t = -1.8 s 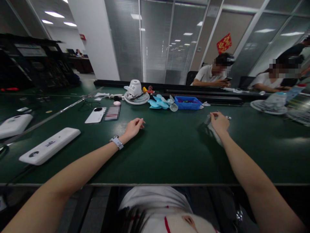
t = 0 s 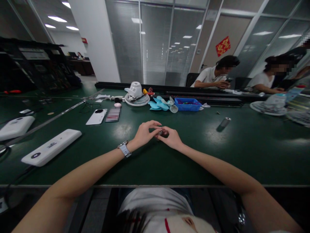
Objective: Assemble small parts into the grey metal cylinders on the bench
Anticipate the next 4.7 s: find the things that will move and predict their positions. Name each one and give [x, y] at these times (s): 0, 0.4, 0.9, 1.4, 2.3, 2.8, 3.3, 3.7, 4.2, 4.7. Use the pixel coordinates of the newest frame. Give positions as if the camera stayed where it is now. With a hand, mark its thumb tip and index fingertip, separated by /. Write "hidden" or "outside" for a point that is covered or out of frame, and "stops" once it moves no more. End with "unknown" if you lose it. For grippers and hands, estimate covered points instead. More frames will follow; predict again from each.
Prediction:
grey metal cylinder: [162, 132] [160, 132] [179, 120] [212, 119] [208, 123] [208, 123] [208, 123] [213, 119] [212, 120] [191, 120]
small dark metal part: hidden [156, 124] [151, 130] [152, 135] [198, 109] hidden hidden hidden hidden hidden
left hand: [161, 130]/[161, 127] [156, 124]/[151, 121] [151, 129]/[150, 124] [143, 123]/[143, 123] [143, 124]/[144, 123] [144, 125]/[144, 124] [144, 125]/[145, 124] [144, 125]/[145, 124] [145, 125]/[145, 125] [149, 125]/[150, 124]
right hand: [156, 136]/[157, 132] [155, 137]/[157, 131] [176, 122]/[177, 118] [206, 117]/[215, 114] [197, 110]/[197, 109] [211, 114]/[213, 114] [212, 114]/[214, 114] [210, 116]/[212, 115] [207, 120]/[213, 116] [188, 122]/[190, 119]

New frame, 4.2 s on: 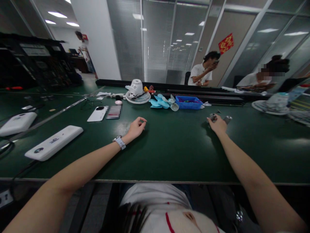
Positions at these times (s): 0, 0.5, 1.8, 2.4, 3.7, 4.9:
grey metal cylinder: [213, 118] [192, 118] [200, 113] [210, 119] [210, 119] [213, 118]
left hand: [146, 123]/[146, 122] [150, 122]/[150, 122] [152, 126]/[154, 125] [144, 118]/[146, 122] stops
right hand: [208, 118]/[214, 115] [189, 120]/[191, 117] [196, 115]/[199, 112] [182, 120]/[185, 111] [215, 113]/[216, 114] [208, 118]/[212, 117]

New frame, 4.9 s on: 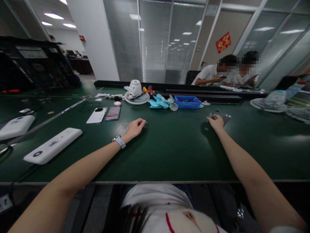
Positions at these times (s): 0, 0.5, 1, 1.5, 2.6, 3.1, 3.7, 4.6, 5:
grey metal cylinder: [212, 117] [208, 117] [161, 130] [159, 130] [205, 115] [205, 115] [205, 115] [209, 115] [208, 116]
small dark metal part: hidden hidden hidden [155, 124] [152, 131] [148, 132] [207, 113] hidden hidden
left hand: [145, 121]/[146, 124] [146, 122]/[147, 124] [161, 127]/[161, 120] [154, 123]/[150, 117] [144, 118]/[142, 119] stops
right hand: [207, 118]/[211, 116] [202, 116]/[205, 115] [156, 135]/[156, 130] [155, 136]/[156, 129] [158, 129]/[158, 124] [150, 132]/[150, 131] [209, 113]/[209, 114] [206, 114]/[208, 113] [204, 116]/[209, 113]

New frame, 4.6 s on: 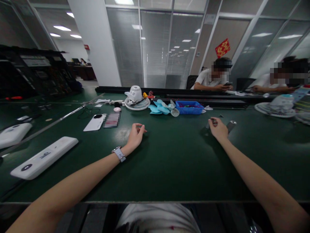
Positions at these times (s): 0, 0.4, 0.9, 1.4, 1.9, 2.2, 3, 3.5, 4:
grey metal cylinder: [214, 122] [213, 123] [213, 124] [212, 124] [163, 135] [164, 136] [193, 120] [208, 124] [208, 124]
small dark metal part: hidden hidden hidden hidden hidden hidden [150, 139] [150, 139] [168, 144]
left hand: [144, 126]/[142, 126] [143, 125]/[141, 125] [143, 124]/[140, 126] [143, 124]/[140, 125] [158, 134]/[161, 132] [163, 131]/[163, 129] [149, 131]/[147, 128] [146, 129]/[145, 129] [146, 129]/[144, 129]
right hand: [210, 121]/[211, 119] [207, 123]/[212, 119] [207, 122]/[210, 122] [208, 122]/[211, 122] [158, 140]/[158, 134] [157, 140]/[158, 134] [188, 122]/[190, 119] [185, 123]/[192, 115] [169, 141]/[169, 141]

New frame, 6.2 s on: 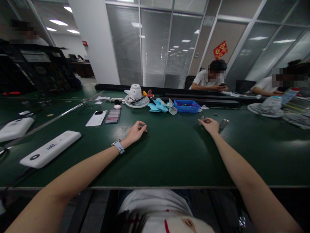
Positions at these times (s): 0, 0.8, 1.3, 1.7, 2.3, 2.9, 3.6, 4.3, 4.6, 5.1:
grey metal cylinder: [204, 120] [160, 131] [160, 130] [212, 119] [209, 123] [209, 123] [209, 123] [211, 120] [212, 120] [164, 127]
small dark metal part: hidden hidden [152, 134] [150, 134] [180, 122] [208, 110] hidden hidden hidden hidden
left hand: [146, 126]/[145, 125] [158, 127]/[158, 126] [151, 134]/[151, 133] [142, 121]/[143, 123] [139, 119]/[139, 122] [140, 117]/[140, 124] [140, 118]/[140, 124] [140, 118]/[140, 125] [140, 118]/[141, 125] [158, 127]/[159, 124]
right hand: [199, 119]/[204, 119] [154, 136]/[155, 130] [158, 133]/[159, 127] [205, 118]/[210, 118] [152, 133]/[152, 127] [206, 112]/[207, 112] [213, 116]/[213, 116] [207, 121]/[212, 117] [207, 120]/[213, 115] [162, 129]/[164, 116]

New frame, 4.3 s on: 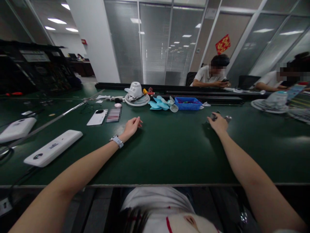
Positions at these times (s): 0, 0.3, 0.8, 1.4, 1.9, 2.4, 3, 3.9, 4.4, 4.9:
grey metal cylinder: [213, 117] [214, 118] [165, 125] [160, 131] [161, 132] [160, 130] [211, 118] stops
left hand: [141, 116]/[141, 123] [141, 116]/[141, 123] [158, 125]/[160, 122] [161, 125]/[162, 127] [162, 127]/[162, 124] [152, 131]/[150, 125] [141, 120]/[140, 120] [143, 120]/[141, 121] stops
right hand: [208, 118]/[213, 114] [209, 117]/[214, 112] [162, 127]/[165, 113] [157, 135]/[158, 119] [157, 135]/[158, 121] [157, 136]/[158, 119] [207, 118]/[211, 114] [157, 128]/[157, 128] [213, 114]/[212, 115] [213, 114]/[213, 115]

